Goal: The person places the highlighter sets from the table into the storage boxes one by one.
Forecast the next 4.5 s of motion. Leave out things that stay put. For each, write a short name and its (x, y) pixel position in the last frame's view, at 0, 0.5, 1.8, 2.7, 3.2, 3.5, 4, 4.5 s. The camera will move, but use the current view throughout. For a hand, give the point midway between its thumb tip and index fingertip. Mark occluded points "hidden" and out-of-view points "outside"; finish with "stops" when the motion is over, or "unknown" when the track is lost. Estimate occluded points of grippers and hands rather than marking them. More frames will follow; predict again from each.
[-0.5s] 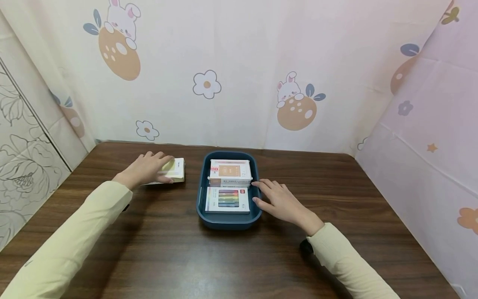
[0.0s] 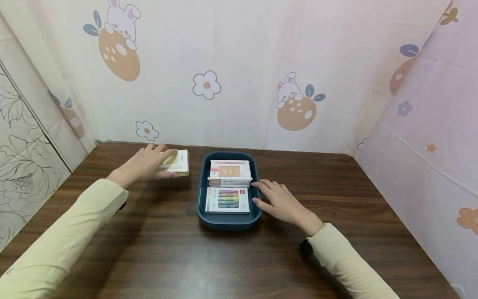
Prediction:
white and yellow highlighter box: (171, 163) (187, 163) (231, 184) (231, 192) (232, 197) stops
left hand: (182, 164) (199, 165) (245, 187) (248, 195) (249, 200) stops

